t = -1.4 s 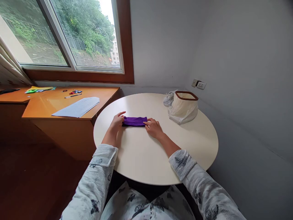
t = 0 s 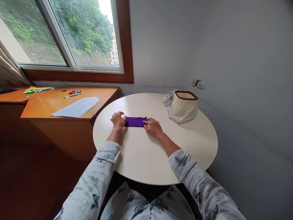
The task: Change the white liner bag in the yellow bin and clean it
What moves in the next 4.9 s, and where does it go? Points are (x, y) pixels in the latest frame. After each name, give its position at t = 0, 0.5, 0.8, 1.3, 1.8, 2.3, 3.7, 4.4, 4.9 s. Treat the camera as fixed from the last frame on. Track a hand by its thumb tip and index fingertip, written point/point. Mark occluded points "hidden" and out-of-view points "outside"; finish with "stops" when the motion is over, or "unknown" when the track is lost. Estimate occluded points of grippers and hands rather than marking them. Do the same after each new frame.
purple cloth: (135, 122) (131, 120) (131, 121) (133, 120) (146, 125) (151, 128) (146, 127) (159, 128) (191, 128)
left hand: (126, 115)/(125, 115) (146, 125)/(145, 125) (146, 125)/(146, 125) (146, 123)/(147, 124) (150, 122)/(149, 123) (148, 125)/(147, 126) (141, 124)/(138, 125) (138, 119)/(137, 120) (136, 117)/(136, 118)
right hand: (145, 125)/(143, 122) (149, 123)/(145, 123) (151, 123)/(145, 122) (152, 123)/(147, 119) (155, 122)/(152, 121) (155, 122)/(155, 124) (149, 122)/(149, 116) (162, 127)/(158, 126) (195, 128)/(191, 126)

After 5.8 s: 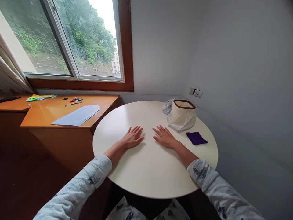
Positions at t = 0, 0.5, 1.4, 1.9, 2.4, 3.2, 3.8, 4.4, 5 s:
yellow plastic bin: (182, 115) (182, 115) (182, 115) (182, 115) (182, 115) (182, 115) (182, 114) (156, 118) (146, 122)
white liner bag: (180, 121) (180, 121) (180, 121) (180, 121) (180, 121) (180, 121) (176, 121) (149, 121) (142, 127)
brown bin rim ring: (184, 105) (184, 105) (184, 105) (184, 105) (184, 105) (184, 105) (184, 105) (162, 111) (151, 116)
left hand: (144, 138)/(144, 128) (146, 140)/(145, 130) (147, 139)/(146, 130) (147, 136)/(146, 130) (148, 132)/(149, 133) (148, 132)/(148, 131) (146, 132)/(147, 131) (149, 128)/(139, 114) (150, 130)/(134, 111)

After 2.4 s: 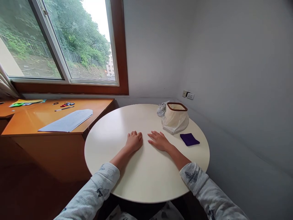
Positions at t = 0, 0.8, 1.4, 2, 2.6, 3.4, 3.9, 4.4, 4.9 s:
yellow plastic bin: (176, 117) (176, 117) (174, 116) (149, 122) (139, 126) stops
white liner bag: (174, 123) (174, 123) (167, 123) (140, 125) (132, 131) (133, 132) (135, 131) (135, 131) (137, 131)
brown bin rim ring: (177, 107) (177, 107) (177, 108) (155, 115) (144, 120) (145, 120) (147, 120) (148, 118) (167, 113)
left hand: (141, 137)/(142, 137) (140, 137)/(141, 136) (139, 137)/(140, 136) (142, 133)/(132, 120) (142, 134)/(125, 117) (142, 135)/(128, 117) (142, 137)/(131, 118) stops
right hand: (149, 140)/(148, 135) (161, 125)/(158, 120) (168, 112)/(168, 112) (148, 125)/(148, 124) (141, 133)/(143, 135) (142, 133)/(145, 135) (144, 132)/(147, 135) (146, 130)/(149, 132) (160, 123)/(161, 126)

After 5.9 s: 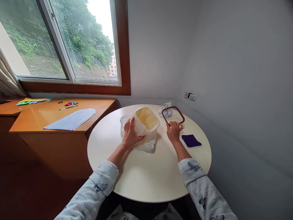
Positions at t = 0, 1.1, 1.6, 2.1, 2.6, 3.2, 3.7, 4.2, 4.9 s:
yellow plastic bin: (143, 125) (143, 125) (143, 125) (143, 125) (142, 125) (149, 127) (145, 128) stops
white liner bag: (141, 130) (141, 130) (140, 130) (140, 131) (141, 132) (148, 135) (147, 135) (148, 132) (145, 117)
brown bin rim ring: (173, 116) (174, 117) (174, 118) (170, 126) stops
right hand: (168, 124)/(168, 126) (168, 125)/(168, 126) (169, 125)/(169, 127) (166, 131)/(167, 133) (165, 130)/(166, 130) (156, 131)/(156, 129) (159, 129)/(159, 127) (165, 125)/(165, 124) (167, 114)/(168, 105)

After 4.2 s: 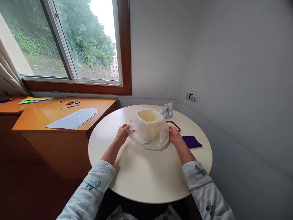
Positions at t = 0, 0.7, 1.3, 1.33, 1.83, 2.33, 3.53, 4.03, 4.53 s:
white liner bag: (149, 133) (145, 117) (146, 111) (148, 112) (147, 116) (146, 108) hidden (131, 101) (128, 108)
left hand: (131, 125)/(130, 127) (123, 105)/(121, 105) (113, 103)/(112, 102) unknown
right hand: (166, 126)/(166, 125) (168, 115)/(169, 106) (182, 113)/(182, 103) (182, 113)/(182, 103) (180, 121)/(179, 110) (185, 110)/(187, 101) (144, 113)/(146, 109) (163, 105)/(163, 102) (141, 106)/(131, 103)

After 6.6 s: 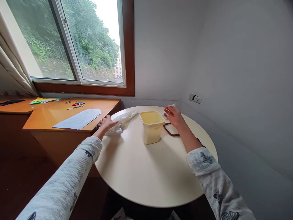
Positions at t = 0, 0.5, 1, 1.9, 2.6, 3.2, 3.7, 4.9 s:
yellow plastic bin: (152, 127) (152, 127) (155, 127) (152, 127) (150, 126) (150, 126) (150, 126) (147, 122)
left hand: (123, 119)/(116, 116) (130, 117)/(130, 115) (143, 127)/(144, 124) (140, 129)/(141, 128) (138, 128)/(141, 128) (139, 128)/(141, 128) (137, 127)/(137, 128) (138, 125)/(137, 124)
right hand: (169, 107)/(169, 108) (167, 121)/(169, 123) (162, 130)/(160, 128) (161, 132)/(159, 131) (159, 133)/(158, 131) (159, 133)/(157, 131) (159, 132)/(157, 131) (161, 122)/(158, 121)

